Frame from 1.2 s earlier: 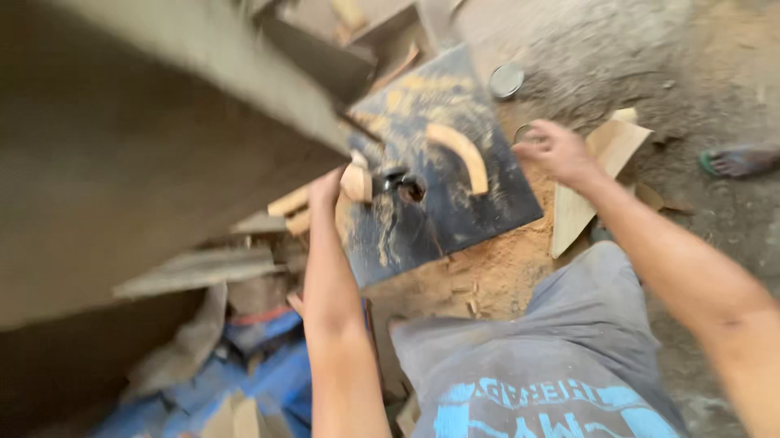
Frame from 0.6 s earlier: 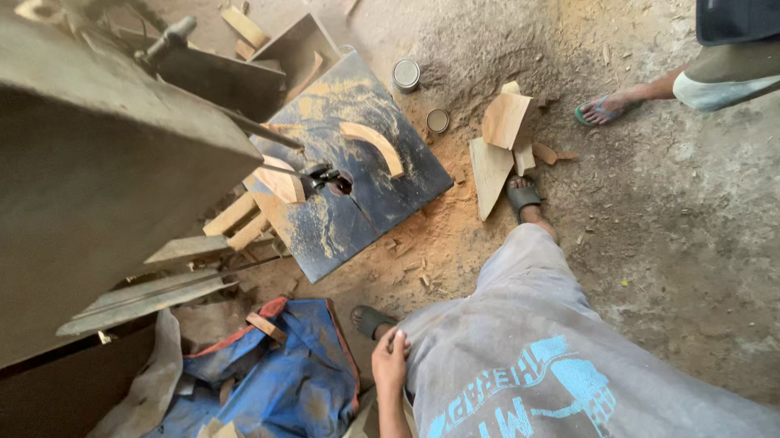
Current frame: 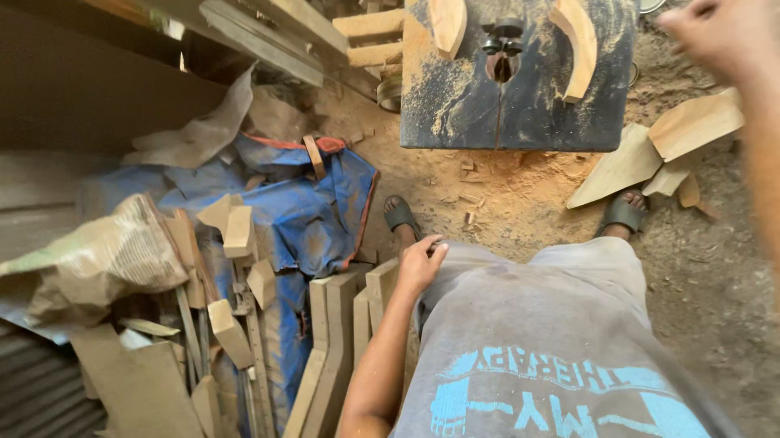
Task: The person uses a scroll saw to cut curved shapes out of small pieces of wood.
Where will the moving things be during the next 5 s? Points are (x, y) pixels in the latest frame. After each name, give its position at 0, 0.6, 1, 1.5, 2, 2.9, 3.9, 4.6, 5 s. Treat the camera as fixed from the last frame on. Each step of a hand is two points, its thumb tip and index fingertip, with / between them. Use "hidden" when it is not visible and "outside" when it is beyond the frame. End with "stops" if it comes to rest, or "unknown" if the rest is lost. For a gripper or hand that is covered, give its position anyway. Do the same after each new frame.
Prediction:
curved narrow wooden strip: (584, 43) (494, 148) (471, 101) (477, 87) (476, 81) (475, 77) (478, 73) stops
left hand: (444, 248)/(438, 239) (469, 179)/(445, 143) (454, 126)/(440, 105) (453, 113)/(444, 90) (450, 107)/(442, 83) (450, 99)/(444, 78) (453, 98)/(444, 75) (453, 97)/(444, 72) (454, 95)/(447, 69)
right hand: (676, 20)/(689, 27) (521, 149)/(514, 131) (472, 132)/(486, 122) (485, 109)/(497, 102) (508, 66)/(511, 63) (510, 65)/(515, 71) (509, 63)/(512, 64) (512, 61)/(513, 62) (516, 59)/(517, 62)

